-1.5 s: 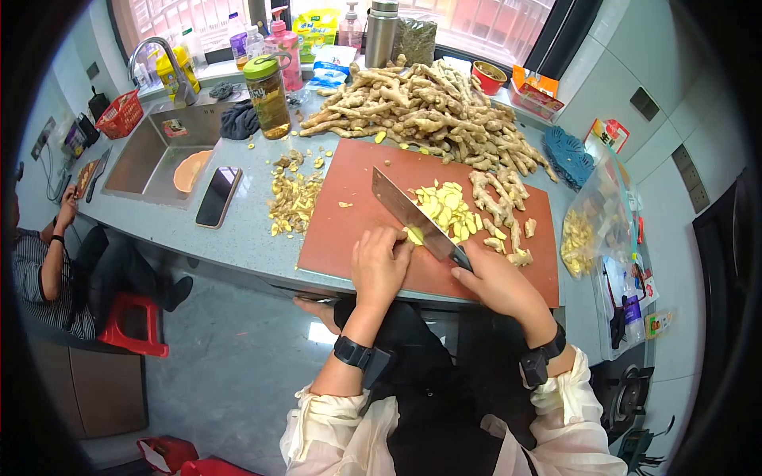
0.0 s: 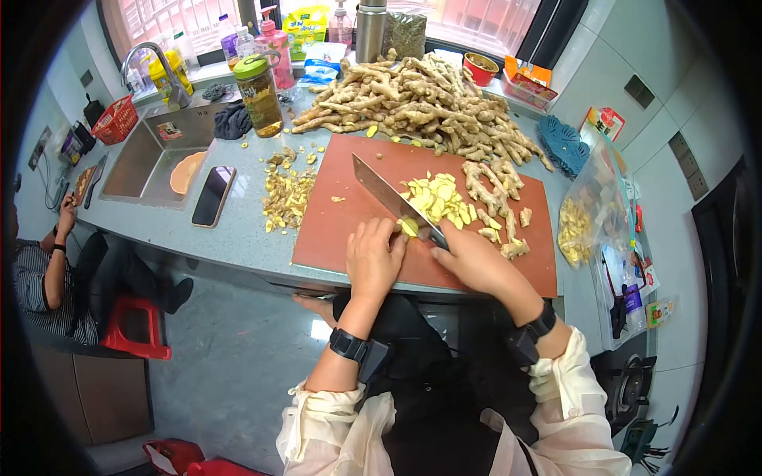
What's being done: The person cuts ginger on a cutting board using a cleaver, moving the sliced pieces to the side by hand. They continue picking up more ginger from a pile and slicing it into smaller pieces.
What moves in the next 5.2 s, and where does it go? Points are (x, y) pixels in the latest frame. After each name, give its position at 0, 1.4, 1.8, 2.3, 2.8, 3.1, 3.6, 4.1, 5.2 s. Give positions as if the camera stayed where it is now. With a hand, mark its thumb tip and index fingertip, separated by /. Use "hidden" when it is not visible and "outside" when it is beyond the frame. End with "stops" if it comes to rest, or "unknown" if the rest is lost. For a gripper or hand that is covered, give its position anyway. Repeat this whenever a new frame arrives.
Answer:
cleaver with black handle: (396, 201) (425, 217) (425, 217) (421, 217) (399, 203) (421, 209) (414, 215) (412, 217) (390, 196)
right hand: (436, 254)/(449, 242) (469, 274)/(474, 260) (469, 273)/(476, 259) (465, 272)/(474, 257) (438, 256)/(447, 243) (462, 267)/(469, 254) (456, 267)/(468, 253) (453, 268)/(464, 254) (431, 244)/(441, 233)

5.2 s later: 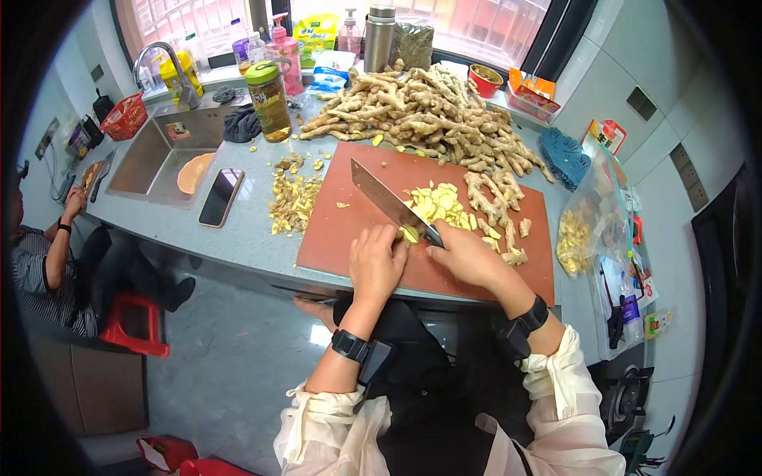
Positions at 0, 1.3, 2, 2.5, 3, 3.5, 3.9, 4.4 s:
cleaver with black handle: (393, 203) (430, 237) (424, 227) (417, 227) (419, 230) (392, 208) (441, 236) (440, 235)
right hand: (431, 251)/(441, 241) (467, 287)/(479, 278) (464, 282)/(471, 268) (456, 277)/(468, 265) (457, 280)/(470, 268) (429, 259)/(441, 247) (471, 288)/(475, 284) (473, 286)/(475, 281)

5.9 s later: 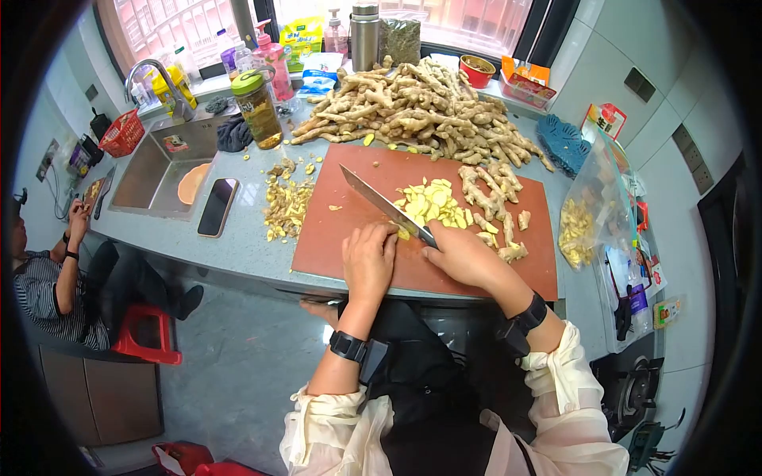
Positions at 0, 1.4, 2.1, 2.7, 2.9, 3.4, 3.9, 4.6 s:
cleaver with black handle: (386, 206) (395, 211) (415, 222) (400, 215) (422, 228) (418, 222) (410, 224) (424, 230)
right hand: (425, 254)/(438, 241) (433, 259)/(442, 246) (457, 273)/(464, 256) (439, 264)/(446, 250) (461, 279)/(467, 267) (460, 274)/(468, 257) (453, 271)/(466, 256) (462, 280)/(468, 268)

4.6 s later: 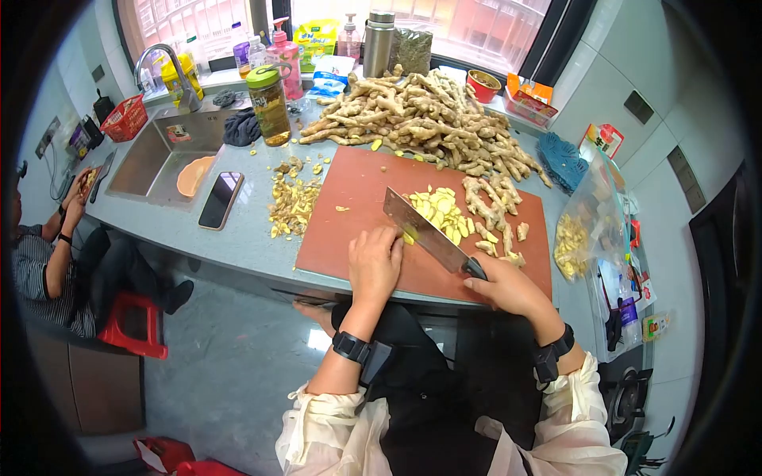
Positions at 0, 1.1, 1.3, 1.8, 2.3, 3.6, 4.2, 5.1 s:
cleaver with black handle: (430, 234) (414, 220) (406, 213) (421, 231) (418, 219) (416, 224) (414, 224) (410, 222)
right hand: (465, 285)/(471, 274) (452, 271)/(455, 260) (442, 262)/(444, 253) (458, 278)/(466, 266) (451, 272)/(455, 265) (459, 271)/(464, 257) (458, 271)/(464, 256) (453, 269)/(462, 256)

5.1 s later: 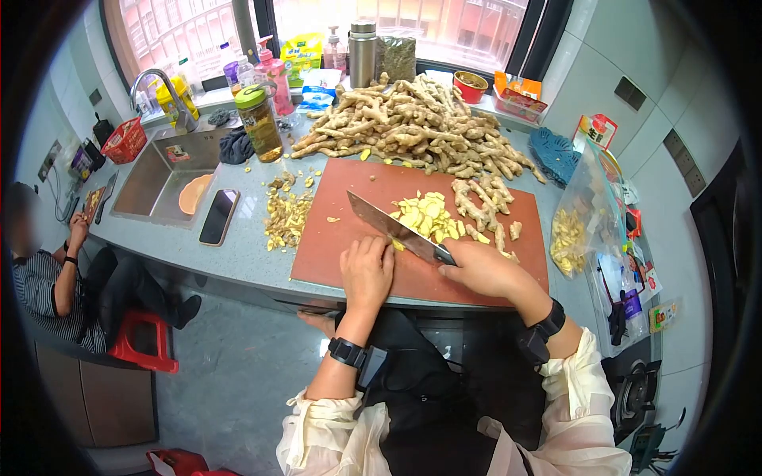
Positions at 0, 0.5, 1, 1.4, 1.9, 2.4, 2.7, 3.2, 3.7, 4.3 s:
cleaver with black handle: (396, 228) (379, 222) (398, 231) (406, 232) (396, 236) (375, 224) (386, 229) (373, 218) (406, 237) (381, 230)
right hand: (441, 272)/(450, 259) (422, 263)/(430, 250) (439, 276)/(443, 264) (444, 280)/(451, 267) (440, 282)/(448, 268) (419, 268)/(430, 256) (428, 272)/(439, 261) (414, 264)/(423, 253) (447, 288)/(455, 274) (425, 275)/(436, 262)

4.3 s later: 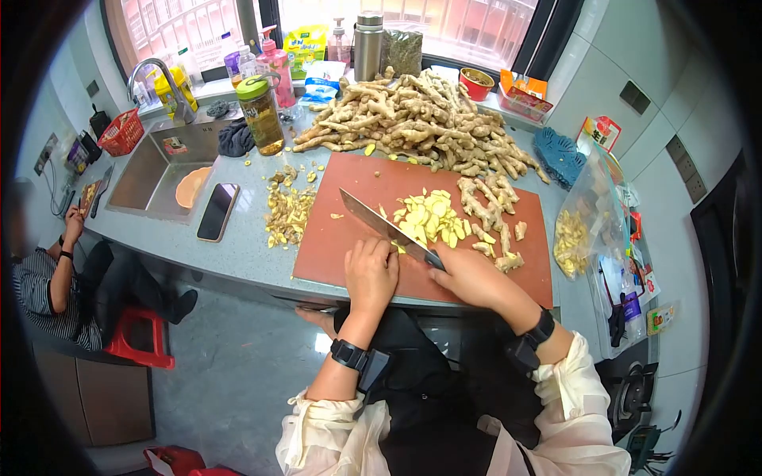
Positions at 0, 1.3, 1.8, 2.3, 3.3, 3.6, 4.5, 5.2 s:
cleaver with black handle: (388, 228) (394, 226) (401, 215) (407, 222) (432, 248) (433, 204) (539, 196) (535, 200)
small ginger piece: (396, 246) (388, 231) (388, 227) hidden hidden hidden hidden hidden
knobby ginger root: (508, 262) (508, 262) (508, 262) (508, 262) (508, 262) (508, 262) (508, 262) (493, 249)
left hand: (393, 252)/(389, 252) (388, 247)/(386, 237) (387, 247)/(386, 234) (370, 245)/(369, 239) (368, 243)/(359, 230) (371, 242)/(362, 231) (433, 256)/(433, 247) (484, 269)/(480, 253)
right hand: (432, 276)/(443, 262) (433, 271)/(443, 258) (432, 260)/(439, 250) (443, 270)/(443, 264) (483, 276)/(480, 268) (477, 240)/(476, 233) (534, 239)/(529, 235) (533, 242)/(528, 237)

